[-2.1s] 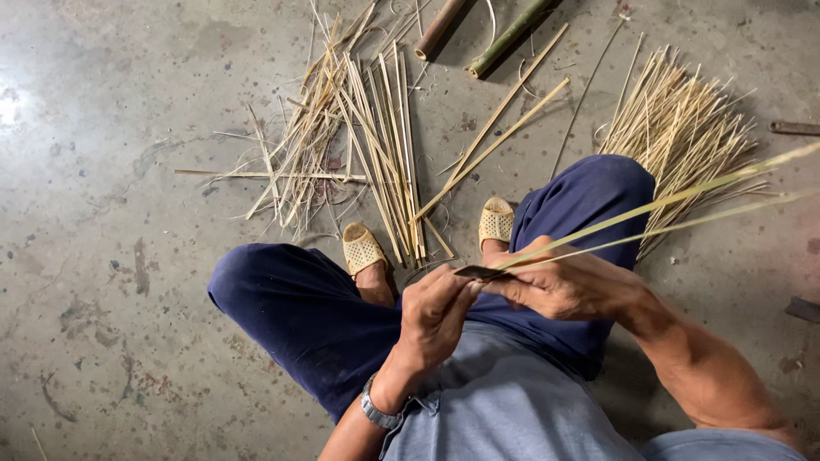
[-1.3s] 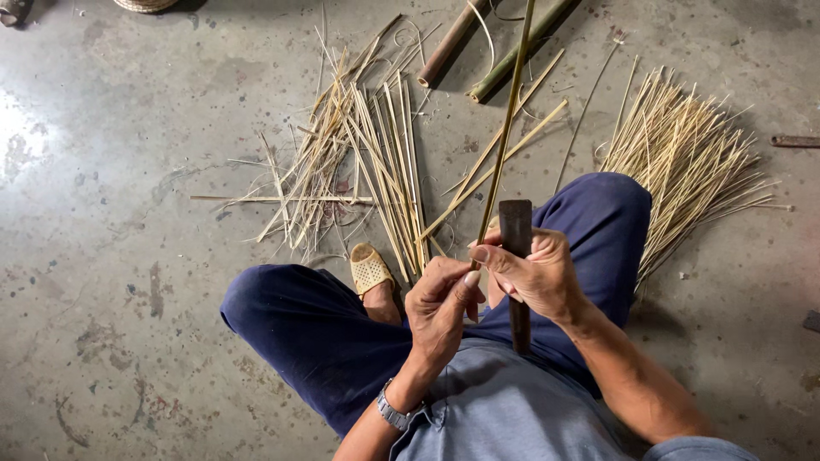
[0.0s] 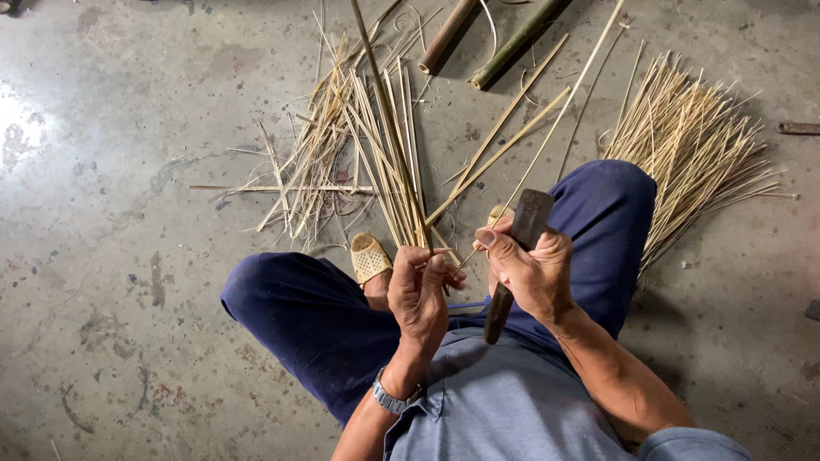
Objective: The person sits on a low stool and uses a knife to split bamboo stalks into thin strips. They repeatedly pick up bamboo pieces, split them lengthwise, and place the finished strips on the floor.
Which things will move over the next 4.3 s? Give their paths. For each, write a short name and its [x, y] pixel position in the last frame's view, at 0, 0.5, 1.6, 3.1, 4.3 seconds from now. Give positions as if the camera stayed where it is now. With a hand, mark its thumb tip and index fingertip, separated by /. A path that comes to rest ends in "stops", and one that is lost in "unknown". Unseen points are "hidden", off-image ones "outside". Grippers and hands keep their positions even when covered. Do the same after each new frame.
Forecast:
knife with wooden handle: [515, 260] [668, 184] [519, 197] [552, 314] [539, 340]
thin green-skinned bamboo strip: [391, 122] [320, 94] [485, 182] [508, 300] [503, 328]
thin pale bamboo strip: [553, 128] [674, 110] [578, 109] stops
left hand: [439, 260]/[439, 259] [387, 248]/[391, 243] [448, 218]/[432, 172] [500, 318]/[493, 286] [507, 335]/[500, 312]
right hand: [489, 232]/[487, 236] [648, 138]/[647, 142] [482, 195]/[481, 194] [536, 327]/[526, 301] [548, 351]/[512, 325]

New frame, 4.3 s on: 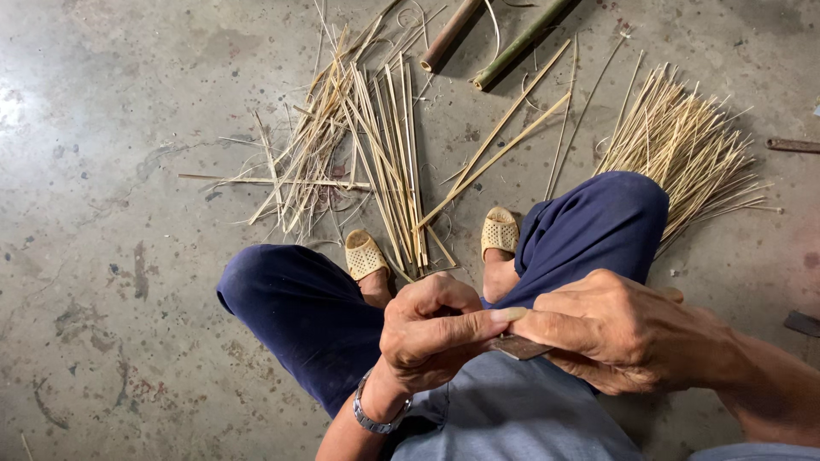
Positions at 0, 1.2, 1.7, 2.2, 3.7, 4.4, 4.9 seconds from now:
knife with wooden handle: [538, 346] [541, 350] [526, 339] [515, 314] [519, 272] [499, 281] [519, 255]
thin green-skinned bamboo strip: [502, 333] [505, 337] [503, 327] [489, 311] [501, 272] [513, 276] [534, 250]
left hand: [507, 340]/[502, 317] [511, 341]/[507, 318] [503, 339]/[502, 316] [497, 335]/[487, 271] [491, 296]/[478, 249] [471, 276]/[470, 254] [444, 275]/[439, 250]
right hand: [545, 358]/[511, 330] [545, 363]/[510, 330] [539, 356]/[518, 327] [524, 338]/[520, 318] [515, 297]/[498, 276] [501, 304]/[512, 291] [517, 281]/[500, 266]

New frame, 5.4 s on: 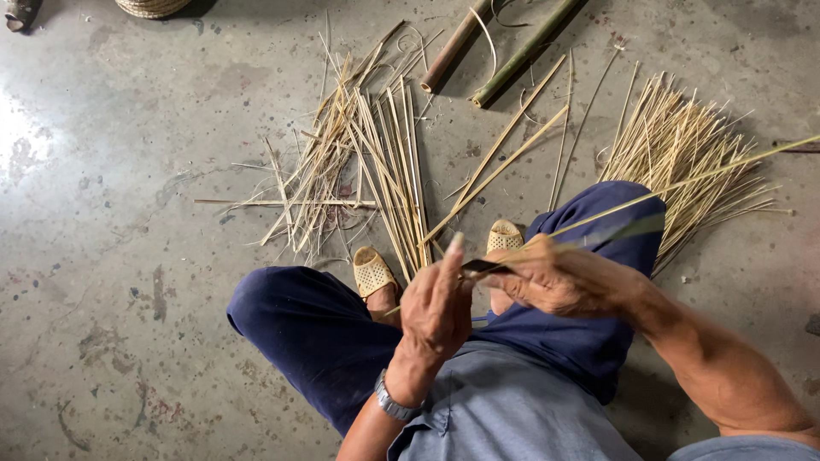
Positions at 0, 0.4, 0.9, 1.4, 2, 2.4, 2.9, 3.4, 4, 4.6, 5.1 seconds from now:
knife with wooden handle: [497, 268] [513, 259] [489, 276] [503, 258] [488, 269] [479, 276] [543, 254] [502, 268] [494, 270] [621, 211] [613, 228]
thin green-skinned bamboo strip: [538, 252] [551, 245] [569, 243] [582, 229] [592, 224] [584, 216] [489, 158] [478, 138] [461, 131] [342, 117] [421, 227]
thin pale bamboo strip: hidden hidden hidden hidden hidden hidden hidden hidden [494, 121] [600, 148] [576, 130]
left hand: [469, 279]/[450, 245] [433, 284]/[429, 263] [456, 282]/[455, 263] [435, 292]/[429, 271] [462, 296]/[450, 256] [455, 292]/[458, 277] [460, 284]/[464, 268] [461, 275]/[463, 268] [450, 268]/[453, 270] [380, 259]/[384, 248] [419, 236]/[426, 229]
right hand: [492, 290]/[474, 275] [509, 283]/[496, 269] [479, 295]/[481, 290] [503, 281]/[487, 273] [479, 288]/[478, 279] [472, 296]/[479, 292] [510, 240]/[499, 231] [469, 254]/[464, 249] [462, 247]/[459, 251] [598, 171]/[601, 177] [577, 189]/[575, 194]

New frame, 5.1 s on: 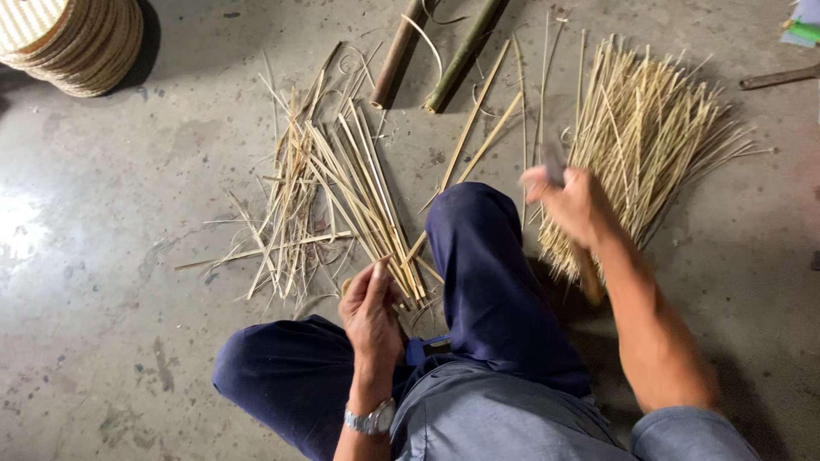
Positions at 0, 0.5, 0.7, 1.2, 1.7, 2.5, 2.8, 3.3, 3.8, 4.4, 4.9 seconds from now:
knife with wooden handle: [570, 218] [478, 290] [486, 295] [556, 345] [580, 340] [613, 199] [575, 206] [547, 218] [506, 219] [479, 235] [473, 187]
thin green-skinned bamboo strip: [384, 256] [429, 257] [432, 270] [428, 297] [425, 295] [576, 167] [561, 159] [534, 119] [555, 115] stops
wide flat yellow bamboo strip: [465, 173] [465, 173] [465, 173] [465, 173] [465, 173] [465, 173] [465, 173] [465, 173] [471, 161] [476, 174] [424, 116]
left hand: [377, 271]/[385, 260] [419, 245]/[425, 236] [417, 243]/[428, 230] [343, 225]/[338, 205] [279, 218]/[300, 206] [352, 229]/[365, 227] [398, 252]/[403, 255] [424, 269]/[415, 262] [425, 270]/[415, 265] [451, 268]/[447, 271] [398, 123]/[396, 108]
right hand: [525, 186]/[526, 190] [446, 294]/[447, 294] [456, 296]/[458, 301] [521, 357]/[525, 362] [547, 357]/[547, 353] [589, 207]/[588, 210] [558, 201]/[560, 211] [520, 190]/[531, 197] [479, 195]/[485, 204] [462, 206]/[468, 213] [457, 190]/[456, 190]

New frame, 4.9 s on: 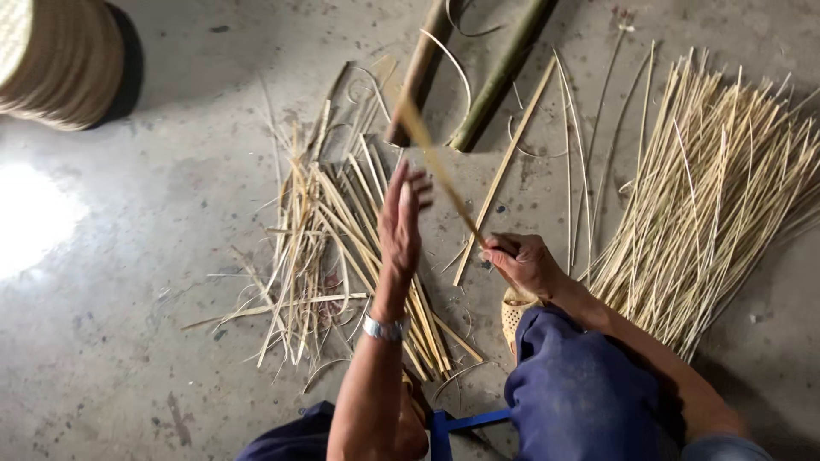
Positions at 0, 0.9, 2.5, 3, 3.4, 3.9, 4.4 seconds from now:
knife with wooden handle: [510, 251] [681, 291] [781, 321] outside outside outside outside
wide flat yellow bamboo strip: [442, 177] [358, 319] [429, 323] [431, 380] outside outside outside
left hand: [406, 193]/[405, 163] [159, 351]/[167, 334] [120, 390]/[104, 383] outside outside outside outside
right hand: [488, 255]/[486, 252] [643, 326]/[645, 316] [710, 324]/[717, 332] outside/[581, 459] outside [567, 436]/[537, 426] outside

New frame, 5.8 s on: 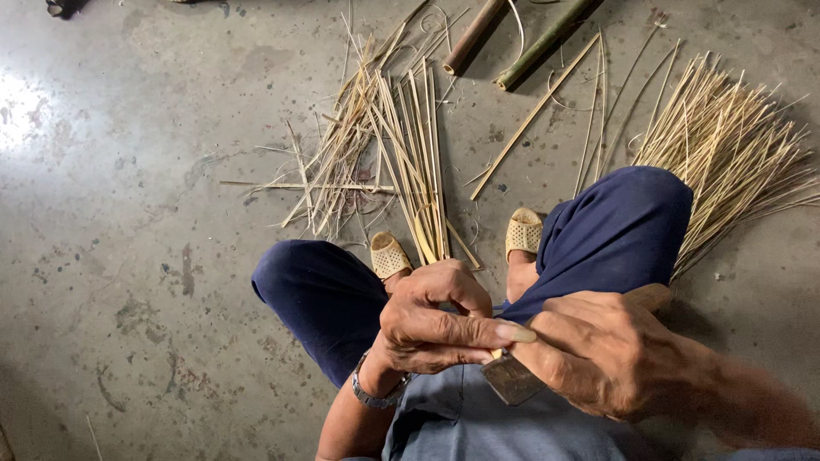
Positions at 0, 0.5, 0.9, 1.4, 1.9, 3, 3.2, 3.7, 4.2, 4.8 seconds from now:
knife with wooden handle: [532, 371] [533, 353] [525, 338] [564, 312] [558, 278] [536, 255] [522, 259] [537, 236] [541, 227] [520, 240]
wide flat yellow bamboo strip: [496, 352] [481, 327] [463, 296] [501, 300] [492, 290] [533, 263] [548, 258] [592, 222] [630, 195] [650, 177]
left hand: [500, 369]/[510, 329] [504, 347]/[511, 317] [509, 350]/[519, 311] [500, 315]/[501, 279] [484, 305]/[495, 271] [506, 282]/[509, 255] [511, 277]/[519, 252] [477, 262]/[472, 227] [473, 261]/[461, 226] [492, 263]/[486, 233]
right hand: [539, 372]/[518, 346] [545, 366]/[515, 329] [535, 359]/[531, 332] [552, 333]/[537, 304] [563, 308]/[541, 286] [555, 281]/[541, 265] [544, 283]/[533, 269] [545, 268]/[543, 260] [547, 262]/[535, 254] [523, 268]/[514, 257]

